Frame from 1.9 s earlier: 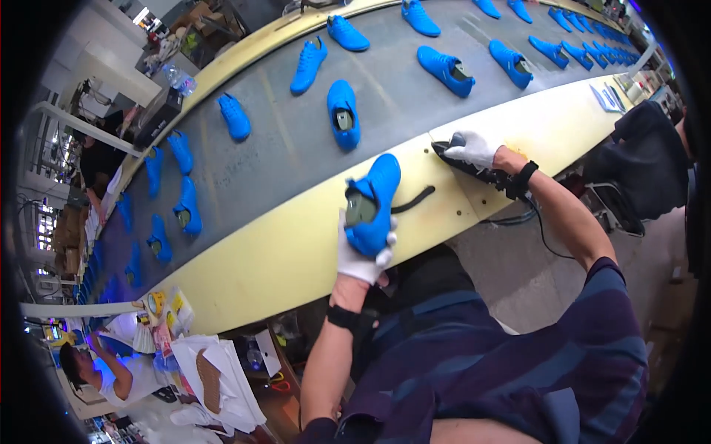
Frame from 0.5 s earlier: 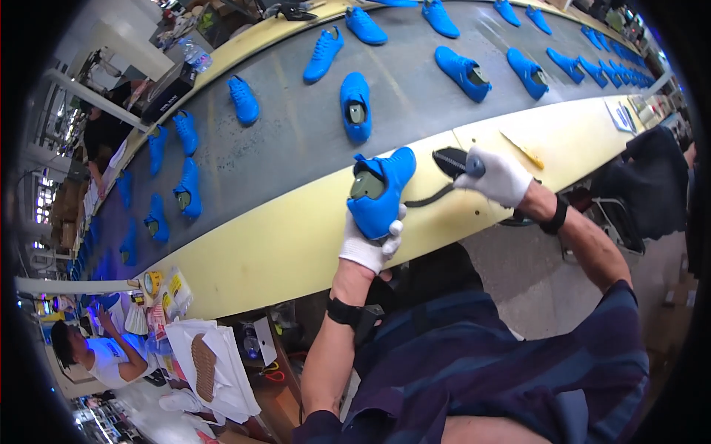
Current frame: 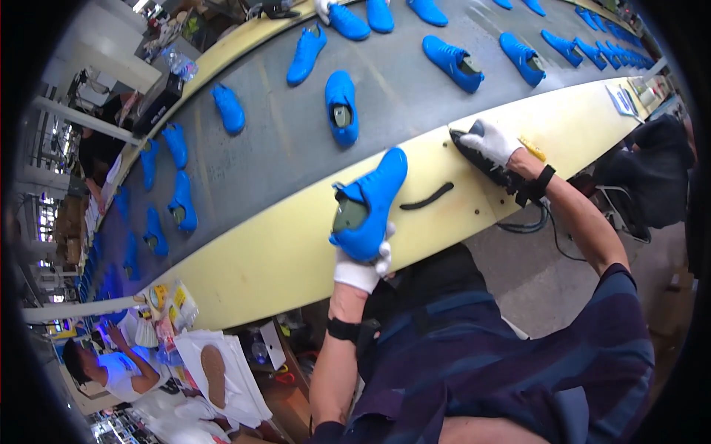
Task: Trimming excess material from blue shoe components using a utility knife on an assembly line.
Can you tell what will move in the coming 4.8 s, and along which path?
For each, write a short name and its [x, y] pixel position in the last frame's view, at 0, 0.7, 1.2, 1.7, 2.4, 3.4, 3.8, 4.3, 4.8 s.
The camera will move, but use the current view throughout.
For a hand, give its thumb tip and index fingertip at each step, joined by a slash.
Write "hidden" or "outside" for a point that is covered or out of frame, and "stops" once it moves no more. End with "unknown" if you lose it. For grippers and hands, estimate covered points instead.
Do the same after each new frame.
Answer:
blue shoe: [370, 205] [392, 186] [393, 192] [395, 192] [398, 202] [406, 198] [415, 206] [410, 205] [416, 204]
black handheld iron: [484, 159] [483, 164] [427, 168] [461, 157] [490, 150] [494, 148] [502, 159] [502, 159] [511, 160]
left hand: [344, 222]/[377, 214] [391, 219]/[362, 206] [395, 218]/[392, 222] [395, 223]/[394, 227] [402, 236]/[401, 233] [415, 228]/[414, 230] [425, 224]/[424, 239] [416, 210]/[392, 221] [431, 210]/[397, 212]
right hand: [463, 138]/[472, 132] [457, 146]/[469, 142] [426, 188]/[441, 172] [454, 172]/[465, 161] [473, 138]/[487, 139] [476, 134]/[489, 134] [476, 138]/[488, 133] [474, 140]/[485, 135] [482, 143]/[490, 132]

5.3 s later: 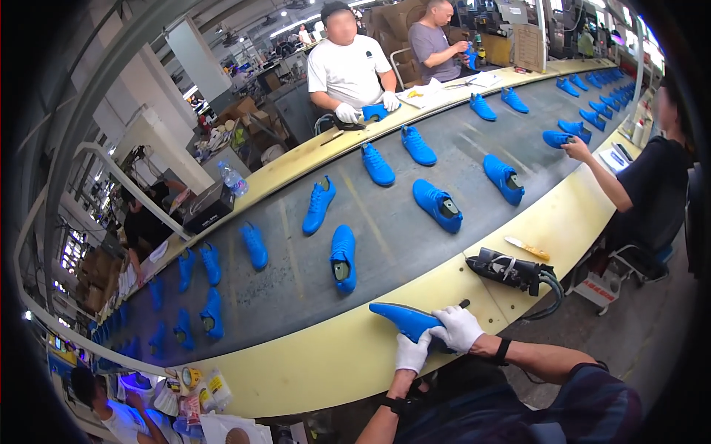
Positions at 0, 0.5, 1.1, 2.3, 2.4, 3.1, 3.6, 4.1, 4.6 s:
blue shoe: [413, 323] [426, 313] [420, 324] [429, 305] [431, 304] [416, 319] stops
white shoe with brown sole: [237, 436] [237, 436] [237, 436] outside outside outside outside outside hidden
crumpled white paper: hidden hidden hidden hidden hidden outside outside outside [366, 397]
left hand: [428, 332]/[418, 335] [430, 322]/[423, 320] [316, 419]/[317, 416] outside outside outside outside outside [365, 405]/[368, 394]
right hand: [432, 331]/[436, 314] [450, 307]/[445, 306] [442, 312]/[440, 312] [448, 289]/[448, 290] [449, 288]/[450, 288] [352, 372]/[345, 372] [367, 390]/[363, 389] [364, 408]/[362, 404] [370, 399]/[366, 387]

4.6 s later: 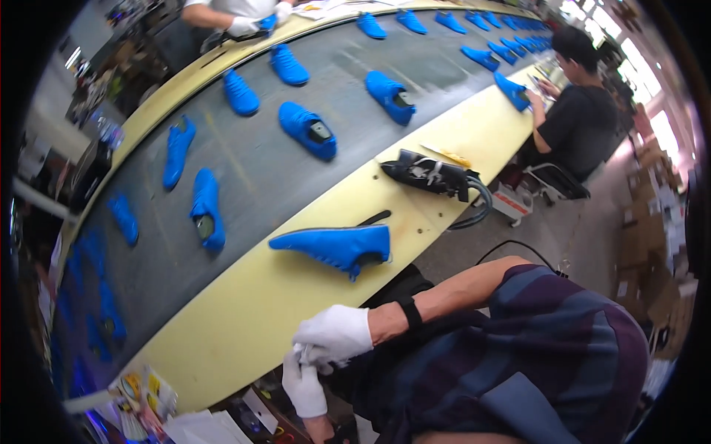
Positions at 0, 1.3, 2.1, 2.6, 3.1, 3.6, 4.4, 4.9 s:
blue shoe: [336, 246] [336, 246] [336, 246] [336, 246] [351, 235] [348, 233] [349, 227] [347, 221]
crumpled white paper: [306, 354] [355, 267] [372, 269] [394, 262] [378, 251] [380, 241] [377, 232] [373, 220]
yellow-handled knife: [448, 157] [448, 157] [448, 157] [441, 144] [407, 252] [398, 252] [385, 253] [376, 240]
left hand: [306, 360]/[303, 346] [343, 273]/[338, 260] [357, 276]/[356, 274] [377, 277]/[374, 268] [369, 256]/[346, 218] [364, 245]/[339, 214] [366, 245]/[347, 210] [360, 231]/[341, 202]
right hand: [312, 355]/[300, 341] [365, 275]/[357, 253] [412, 190]/[409, 187] [450, 153]/[451, 148] [426, 250]/[426, 249] [414, 257]/[418, 257] [391, 256]/[396, 255] [379, 241]/[387, 243]

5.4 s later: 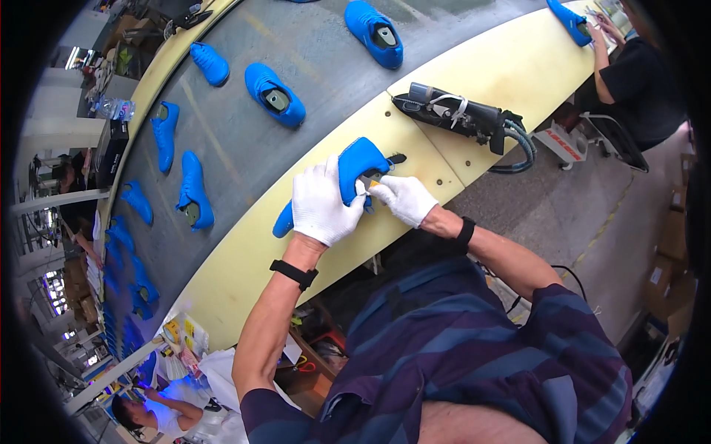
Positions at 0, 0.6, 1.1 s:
yellow-handled knife: [374, 184] [383, 195] [396, 191]
left hand: [359, 186]/[339, 155] [363, 200]/[334, 157] [356, 208]/[330, 156]
right hand: [371, 188]/[381, 196] [394, 200]/[402, 210] [405, 195]/[415, 201]

